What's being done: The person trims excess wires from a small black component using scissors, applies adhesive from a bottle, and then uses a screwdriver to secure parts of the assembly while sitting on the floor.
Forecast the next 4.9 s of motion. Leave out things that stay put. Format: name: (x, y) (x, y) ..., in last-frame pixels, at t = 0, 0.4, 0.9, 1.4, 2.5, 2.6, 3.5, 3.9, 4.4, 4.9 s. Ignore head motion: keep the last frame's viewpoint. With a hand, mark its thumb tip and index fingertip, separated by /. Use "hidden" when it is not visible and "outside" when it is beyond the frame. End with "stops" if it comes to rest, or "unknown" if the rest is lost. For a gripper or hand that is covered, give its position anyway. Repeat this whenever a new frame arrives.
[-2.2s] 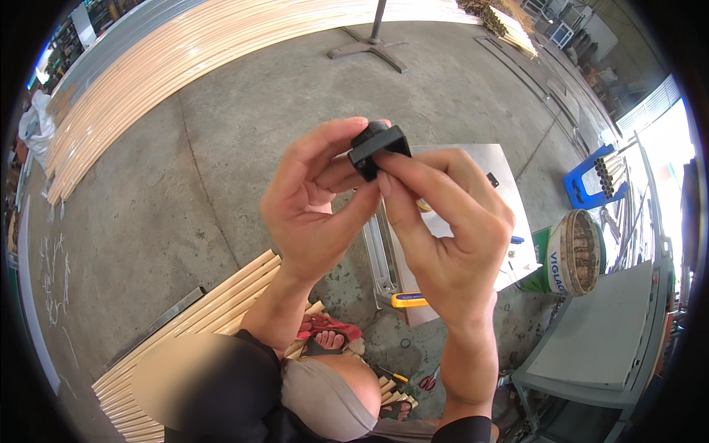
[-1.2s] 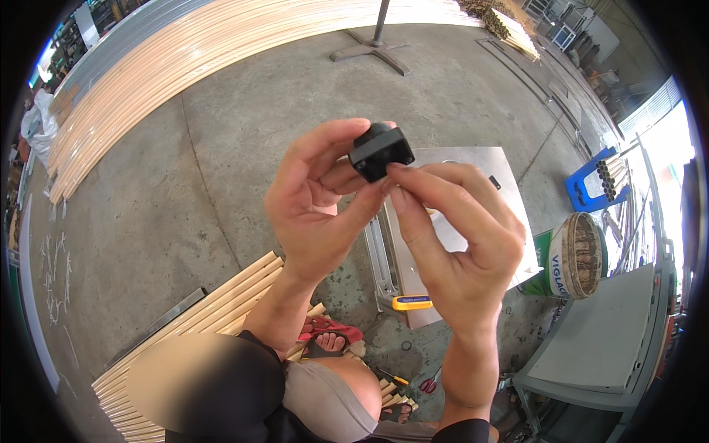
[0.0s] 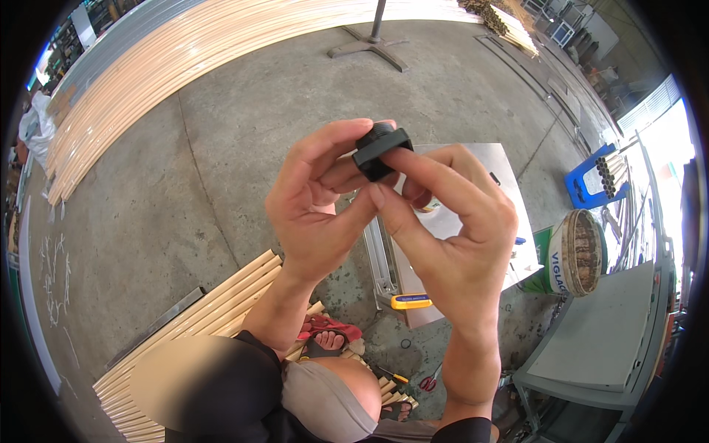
black plastic housing with round neck: (381, 152) (378, 151) (353, 142) (343, 136) (344, 141) (365, 142) (408, 152) (414, 157) (415, 163) (417, 165)
white glue bottle: hidden hidden hidden hidden (478, 260) (486, 263) (547, 300) (538, 264) (537, 250) (537, 246)
blue marker pen: (520, 240) (513, 239) (508, 238) (504, 237) (498, 236) stops
left hand: (389, 178)/(356, 118) (386, 178)/(350, 117) (368, 166)/(323, 111) (360, 156)/(317, 101) (365, 160)/(317, 107) (378, 165)/(334, 106) (419, 176)/(384, 122) (420, 183)/(388, 126) (423, 188)/(392, 136) (423, 189)/(392, 132)
right hand: (383, 198)/(390, 157) (393, 198)/(399, 156) (408, 225)/(414, 190) (520, 255)/(525, 247) (488, 248)/(491, 269) (495, 254)/(495, 271) (543, 317)/(568, 299) (533, 286)/(567, 266) (540, 263)/(567, 235) (536, 261)/(563, 229)

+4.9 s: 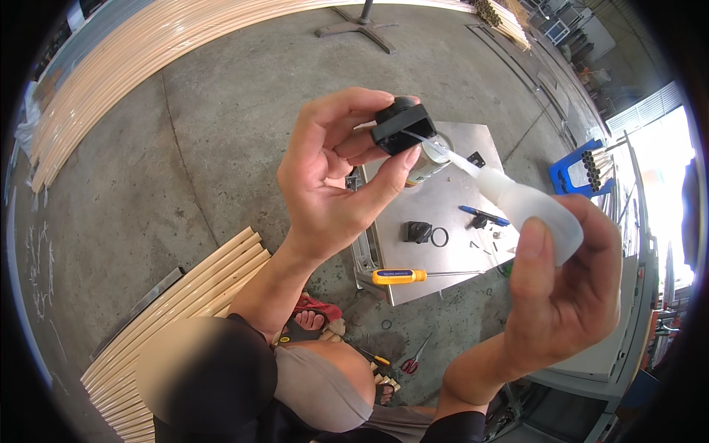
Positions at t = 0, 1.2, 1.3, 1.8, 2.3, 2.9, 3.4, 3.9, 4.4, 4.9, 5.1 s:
black plastic housing with round neck: (402, 126) (400, 127) (400, 127) (404, 130) (406, 131) (402, 130) (375, 117) (345, 110) (316, 78) (326, 83) (341, 80)
white glue bottle: (530, 210) (530, 210) (525, 205) (527, 209) (523, 211) (519, 216) (520, 248) (468, 215) (457, 200) stops
right hand: (530, 226)/(557, 194) (530, 226)/(556, 196) (520, 221)/(546, 191) (525, 224)/(551, 194) (519, 228)/(546, 202) (514, 224)/(539, 208) (514, 261)/(519, 245) (460, 227)/(471, 223) (449, 218)/(466, 215) (461, 319)/(461, 319) (410, 347)/(413, 342)

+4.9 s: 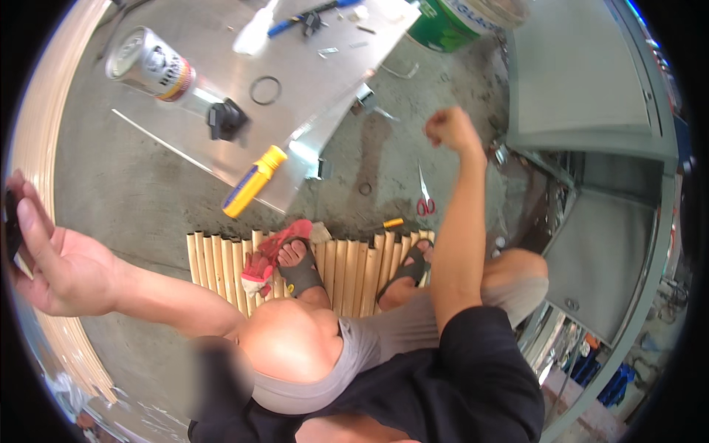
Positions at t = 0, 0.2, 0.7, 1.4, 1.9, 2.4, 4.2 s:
black plastic housing with round neck: hidden hidden (26, 188) (24, 189) (35, 139) (43, 133) (56, 141)
small yellow and red screwdriver: (388, 224) (388, 224) (389, 222) (346, 228) hidden hidden hidden
right hand: (429, 129)/(430, 129) (408, 190)/(408, 182) (401, 221)/(400, 216) (393, 212)/(376, 198) (214, 67)/(243, 15) (151, 79)/(189, 52) (154, 243)/(167, 180)

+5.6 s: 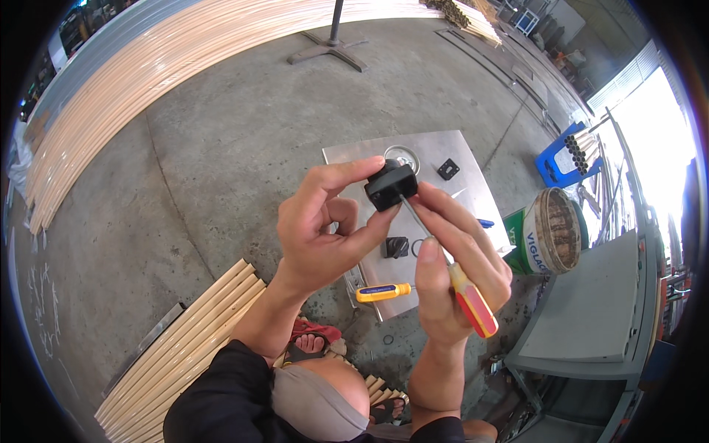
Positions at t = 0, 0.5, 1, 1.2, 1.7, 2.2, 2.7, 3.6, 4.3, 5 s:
black plastic housing with round neck: (391, 185) (393, 186) (395, 187) (395, 187) (395, 189) (391, 187) (391, 189) (397, 193) (398, 200) (470, 260)
small yellow and red screwdriver: (452, 269) (452, 271) (453, 272) (454, 271) (454, 269) (454, 267) (449, 271) (446, 280) (451, 280) (494, 338)
left hand: (380, 209)/(366, 164) (383, 211)/(369, 163) (390, 211)/(377, 162) (390, 211)/(377, 163) (389, 210)/(375, 164) (388, 209)/(372, 165) (387, 210)/(372, 166) (382, 217)/(379, 176) (386, 224)/(385, 181) (452, 273)/(471, 243)

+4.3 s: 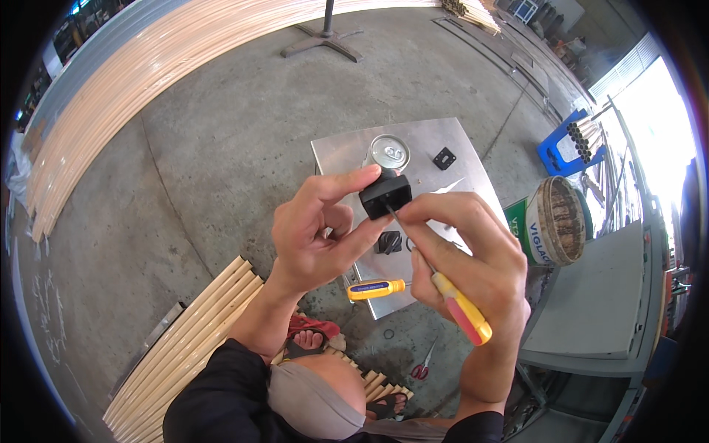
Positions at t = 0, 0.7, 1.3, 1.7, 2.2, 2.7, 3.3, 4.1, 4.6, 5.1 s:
black plastic housing with round neck: (385, 194) (465, 259) (516, 350) (516, 369) (510, 358) (556, 313) (536, 257) (488, 279) (481, 306) (473, 317)
small yellow and red screwdriver: (442, 282) (492, 343) (517, 412) (517, 427) (511, 418) (536, 375) (521, 350) (496, 365) (492, 374) (489, 378)
left hand: (374, 220)/(369, 174) (447, 272)/(465, 241) (489, 361)/(531, 336) (484, 382)/(537, 357) (480, 370)/(534, 346) (531, 315)/(572, 303) (505, 265)/(559, 255) (470, 275)/(513, 277) (463, 307)/(489, 296) (458, 323)/(477, 308)
right hand: (417, 266)/(419, 231) (467, 318)/(484, 297) (506, 387)/(516, 378) (512, 396)/(514, 391) (505, 387)/(509, 381) (536, 338)/(546, 336) (518, 303)/(536, 304) (489, 317)/(499, 319) (484, 338)/(484, 335) (479, 350)/(478, 342)

